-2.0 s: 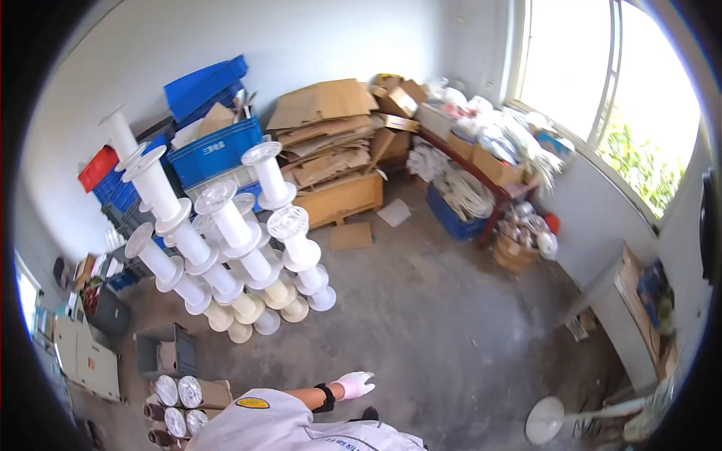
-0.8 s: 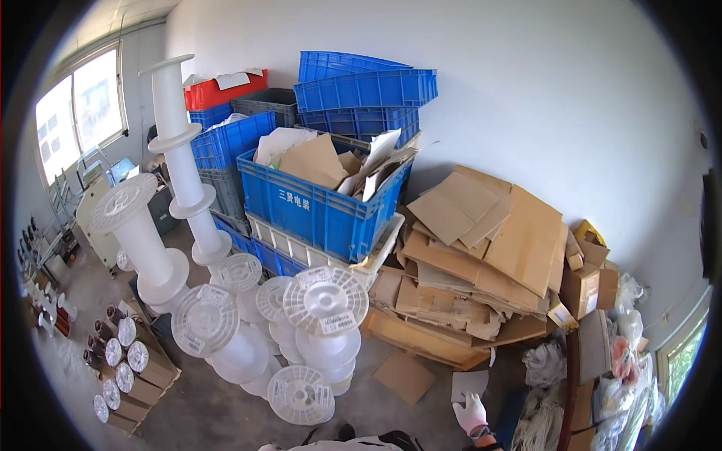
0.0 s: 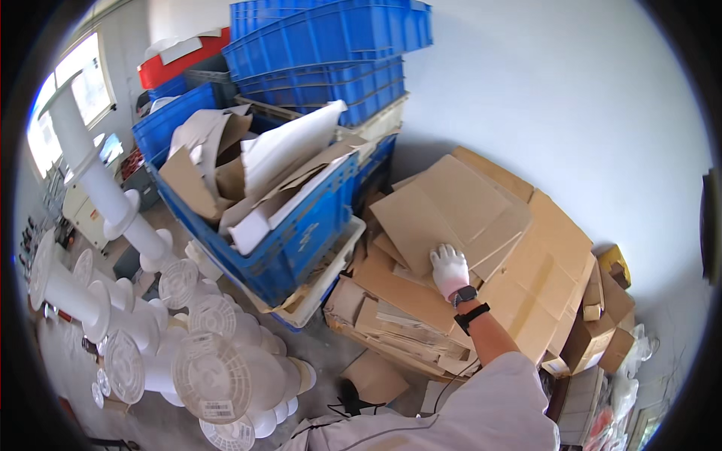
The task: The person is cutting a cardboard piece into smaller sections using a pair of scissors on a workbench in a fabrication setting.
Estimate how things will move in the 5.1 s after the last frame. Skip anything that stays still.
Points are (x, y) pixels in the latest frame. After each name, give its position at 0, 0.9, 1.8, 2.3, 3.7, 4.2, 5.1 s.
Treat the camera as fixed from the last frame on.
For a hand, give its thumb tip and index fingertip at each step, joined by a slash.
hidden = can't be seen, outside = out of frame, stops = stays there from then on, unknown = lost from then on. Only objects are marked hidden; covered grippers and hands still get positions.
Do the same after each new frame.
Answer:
flattened brown cardboard box: (440, 212) (506, 167) hidden hidden hidden hidden hidden
left hand: (268, 437)/(266, 434) (290, 432)/(290, 422) unknown
right hand: (436, 265)/(434, 252) (564, 255)/(572, 241) outside unknown

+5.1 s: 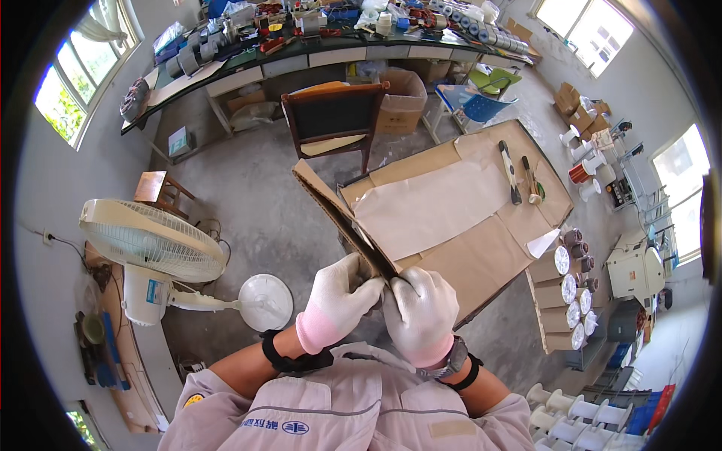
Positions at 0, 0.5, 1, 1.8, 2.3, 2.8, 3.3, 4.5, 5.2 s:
flattened brown cardboard box: (355, 231) (347, 219) (419, 291) (435, 329) (443, 325) (439, 324) (414, 316) (425, 314) (474, 355)
left hand: (378, 282)/(381, 277) (378, 275)/(380, 259) (420, 272)/(419, 261) (457, 289)/(445, 283) (463, 281)/(452, 276) (463, 275)/(464, 266) (429, 289)/(440, 274) (424, 295)/(435, 275) (415, 286)/(419, 263)
right hand: (392, 293)/(395, 286) (401, 282)/(405, 275) (440, 292)/(450, 284) (460, 314)/(468, 309) (464, 316)/(465, 315) (466, 320)/(466, 318) (440, 298)/(441, 294) (465, 349)/(463, 346) (575, 350)/(574, 343)

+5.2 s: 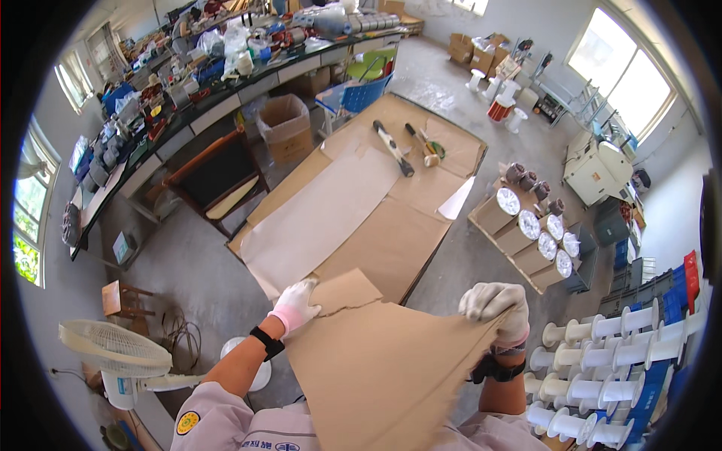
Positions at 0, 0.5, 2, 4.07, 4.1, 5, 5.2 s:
flattened brown cardboard box: (378, 361) (453, 328) (427, 177) (340, 235) (338, 240) (352, 230) (354, 226)
yellow-green handled scissors: (434, 145) (434, 145) hidden (407, 159) (405, 164) (420, 173) (403, 177)
left hand: (317, 306)/(313, 283) (335, 356)/(329, 332) (353, 244)/(347, 226) (313, 302)/(300, 308) (315, 300)/(301, 306) (323, 297)/(311, 300) (320, 297)/(311, 295)
right hand: (488, 328)/(482, 319) (557, 257)/(546, 245) (502, 136)/(497, 134) (397, 154)/(401, 155) (399, 154)/(402, 156) (396, 164)/(403, 162) (389, 167)/(396, 166)

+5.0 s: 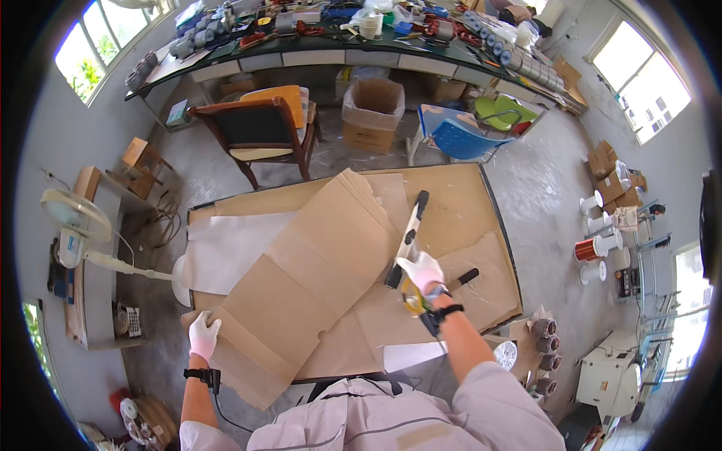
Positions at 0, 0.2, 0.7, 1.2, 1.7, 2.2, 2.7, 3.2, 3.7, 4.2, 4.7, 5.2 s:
flattened brown cardboard box: (302, 284) (307, 281) (327, 245) (326, 253) (320, 266) (317, 273) (375, 222) (383, 220) (376, 223) (380, 223) (384, 222) (375, 219)
yellow-green handled scissors: (413, 293) (398, 278) (482, 328) (472, 349) (472, 335) (472, 321) stops
long pale tool with black ends: (408, 237) (417, 231) (488, 276) (475, 297) (483, 272) stops
left hand: (219, 321)/(212, 313) (216, 318)/(213, 310) (245, 252)/(246, 242) (252, 264)/(250, 254) (233, 248)/(239, 240) (231, 268)/(236, 262) (285, 195)/(280, 178) (333, 280)/(323, 249) (301, 291)/(281, 259) (290, 286)/(265, 255) (313, 279)/(301, 250) (267, 326)/(253, 302)
right hand: (401, 259)/(417, 260) (397, 252)/(409, 255) (475, 305)/(482, 303) (465, 319)/(470, 316) (455, 290)/(473, 279) (398, 261)/(395, 266) (452, 247)/(455, 250) (466, 240)/(466, 241) (467, 242)/(467, 244) (456, 232)/(472, 221) (448, 234)/(461, 217) (409, 290)/(411, 267)

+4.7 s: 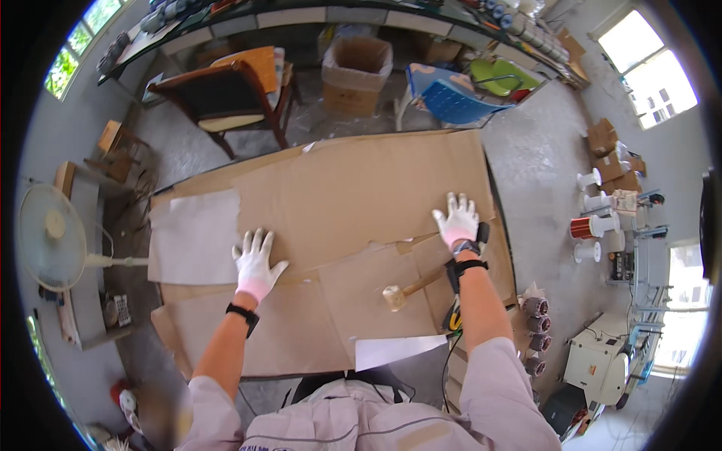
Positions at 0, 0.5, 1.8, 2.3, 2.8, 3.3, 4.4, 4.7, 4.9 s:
flattened brown cardboard box: (361, 197) (346, 196) stops
mallet with black grip: (417, 285) (417, 285) (417, 285) (417, 285) (415, 288) (444, 223) (447, 229) (447, 229) hidden
brown paper sheet with white backing: (372, 293) (372, 293) (372, 293) (372, 293) (368, 292) (386, 310) (308, 376) (295, 438) outside
left hand: (281, 265)/(267, 234) (236, 319)/(219, 295) outside (267, 436)/(262, 432) (342, 346)/(328, 338) (344, 365)/(349, 370) outside outside outside
right hand: (435, 212)/(452, 193) (387, 280)/(391, 254) (314, 344)/(305, 324) (372, 354)/(373, 336) (433, 277)/(427, 268) (455, 232)/(457, 224) (394, 277)/(387, 258) (351, 403)/(322, 401) (313, 431)/(295, 435)

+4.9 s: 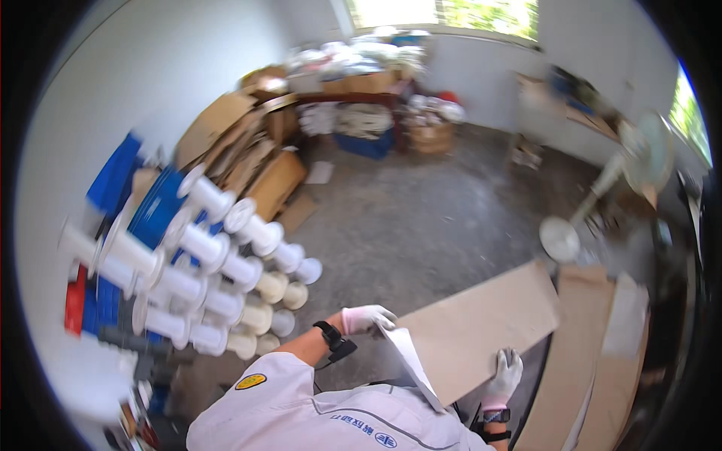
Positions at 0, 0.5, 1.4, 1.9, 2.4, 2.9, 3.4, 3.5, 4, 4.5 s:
folded brown cardboard sheet: hidden (190, 145) (190, 145) (190, 145) (190, 145) (190, 145) (190, 143) (188, 139) (193, 139) (226, 142)
brown paper sheet with white backing: (474, 333) (329, 270) (249, 126) (145, 114) (122, 185) (146, 153) hidden hidden hidden hidden
left hand: (392, 326)/(395, 330) (302, 286)/(305, 288) (223, 130)/(224, 133) (131, 102)/(123, 105) (121, 187)/(123, 188) (139, 150)/(135, 155) (217, 155)/(215, 162) (225, 154)/(223, 161) (238, 135)/(228, 139) (256, 135)/(245, 126)
right hand: (487, 368)/(499, 354) (396, 272)/(395, 262) (341, 169)/(344, 170) (319, 147)/(321, 147) (255, 138)/(257, 139) (208, 143)/(200, 145) (202, 144)/(200, 145) (198, 137)/(196, 137) (197, 109)/(196, 114) (205, 147)/(207, 153)

